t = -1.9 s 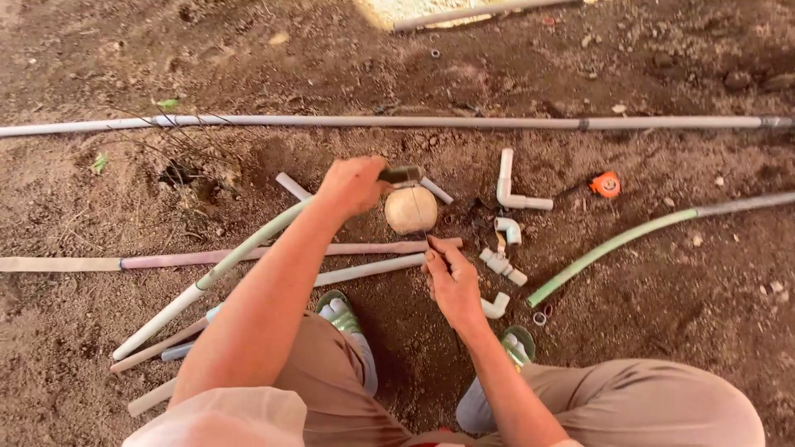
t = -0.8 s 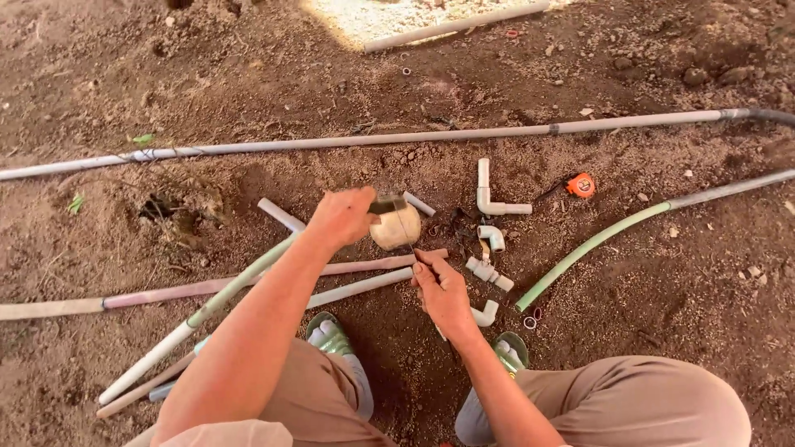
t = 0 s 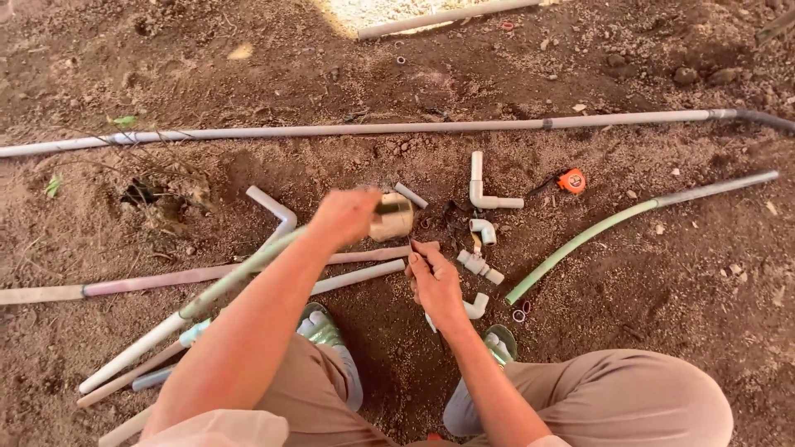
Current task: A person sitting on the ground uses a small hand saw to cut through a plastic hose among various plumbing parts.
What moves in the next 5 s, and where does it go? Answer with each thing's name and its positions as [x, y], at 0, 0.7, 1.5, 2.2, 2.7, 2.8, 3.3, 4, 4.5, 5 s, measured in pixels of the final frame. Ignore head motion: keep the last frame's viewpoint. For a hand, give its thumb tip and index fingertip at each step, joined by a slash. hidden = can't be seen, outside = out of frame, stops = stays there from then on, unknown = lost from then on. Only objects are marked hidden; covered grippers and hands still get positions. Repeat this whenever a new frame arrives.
green hose joined to white pipe: [230, 279] [223, 277] [322, 182] [30, 379] [30, 234] [112, 242] [246, 275] [248, 262] [240, 278] [239, 285]
small hand saw blade: [410, 240] [413, 249] [459, 266] [507, 289] [524, 298] [524, 304] [475, 306] [444, 275] [419, 258] [414, 263]
left hand: [369, 209]/[370, 204] [365, 201]/[360, 196] [319, 196]/[315, 177] [7, 121]/outside [322, 126]/[357, 98] [352, 175]/[363, 152] [370, 235]/[370, 221] [386, 230]/[387, 218] [397, 240]/[393, 231] [397, 237]/[394, 228]
right hand: [416, 257]/[410, 243] [417, 259]/[410, 249] [463, 239]/[454, 242] [517, 268]/[507, 268] [523, 289]/[523, 286] [521, 301]/[526, 293] [469, 315]/[476, 308] [448, 308]/[449, 296] [427, 280]/[428, 276] [422, 287]/[422, 283]

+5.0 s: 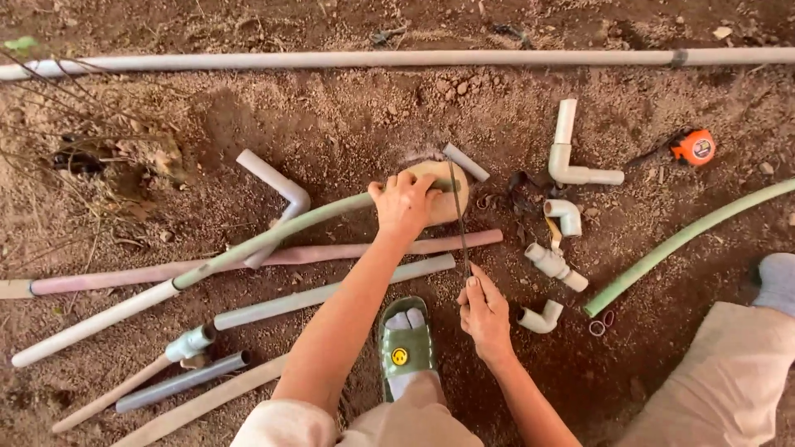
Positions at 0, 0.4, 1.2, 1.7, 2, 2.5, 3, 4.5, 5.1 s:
green hose joined to white pipe: [226, 258] [223, 256] [233, 278] stops
small hand saw blade: [463, 242] [457, 241] [455, 223] [444, 239] [453, 222] [454, 230] [448, 195] [454, 240] [448, 215]
left hand: [434, 192]/[430, 178] [434, 191]/[430, 181] [436, 194]/[427, 186] [433, 192]/[425, 186] [428, 188]/[423, 184] [428, 192]/[421, 184] [431, 192]/[421, 186] stops
right hand: [475, 282]/[470, 266] [466, 282]/[464, 269] [461, 252]/[461, 239] [447, 284]/[451, 265] [461, 254]/[464, 238] [459, 262]/[463, 246] [448, 205]/[452, 192] [464, 284]/[468, 270] [450, 234]/[453, 219]

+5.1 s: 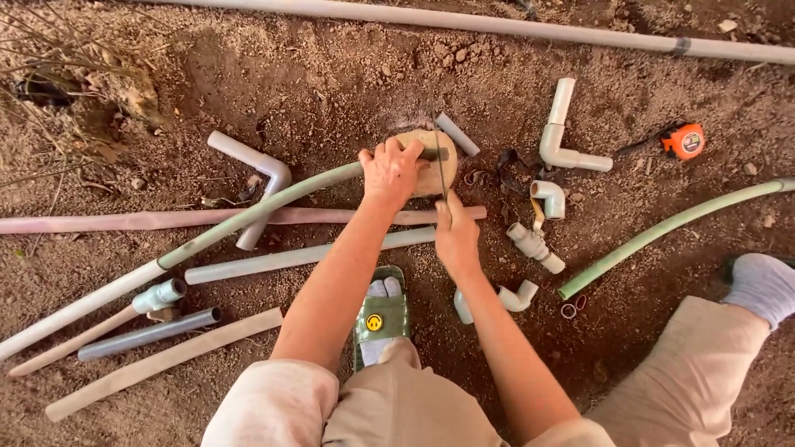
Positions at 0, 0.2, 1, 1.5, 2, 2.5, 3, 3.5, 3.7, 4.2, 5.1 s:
small hand saw blade: [443, 186] [444, 211] [441, 198] [439, 172] [441, 206] [440, 170] [445, 217] [438, 172] [441, 195] [442, 189] [438, 176]
right hand: [443, 206]/[447, 191] [447, 258]/[451, 240] [442, 228]/[445, 211] [440, 190]/[445, 180] [444, 247]/[448, 230] [440, 188]/[437, 178] [449, 265]/[456, 249] [433, 187]/[446, 176] [446, 224]/[445, 210] [444, 209]/[444, 198] [443, 192]/[442, 182]

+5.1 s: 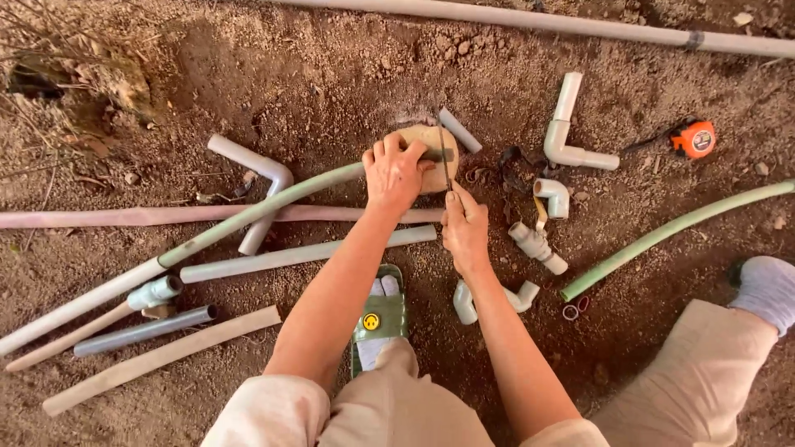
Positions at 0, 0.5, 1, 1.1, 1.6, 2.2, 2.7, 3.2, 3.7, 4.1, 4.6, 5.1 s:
small hand saw blade: [447, 178] [447, 198] [445, 176] [446, 192] [444, 171] [444, 206] [442, 165] [445, 210] [445, 204] [443, 180] [446, 205] [442, 158]
right hand: [452, 195]/[451, 183] [459, 242]/[456, 228] [452, 201]/[450, 192] [457, 230]/[454, 218] [450, 186]/[441, 182] [457, 259]/[451, 245] [451, 179]/[450, 172] [460, 265]/[457, 247] [452, 260]/[454, 242] [453, 204]/[451, 191] [456, 262]/[457, 243] [442, 168]/[446, 157]

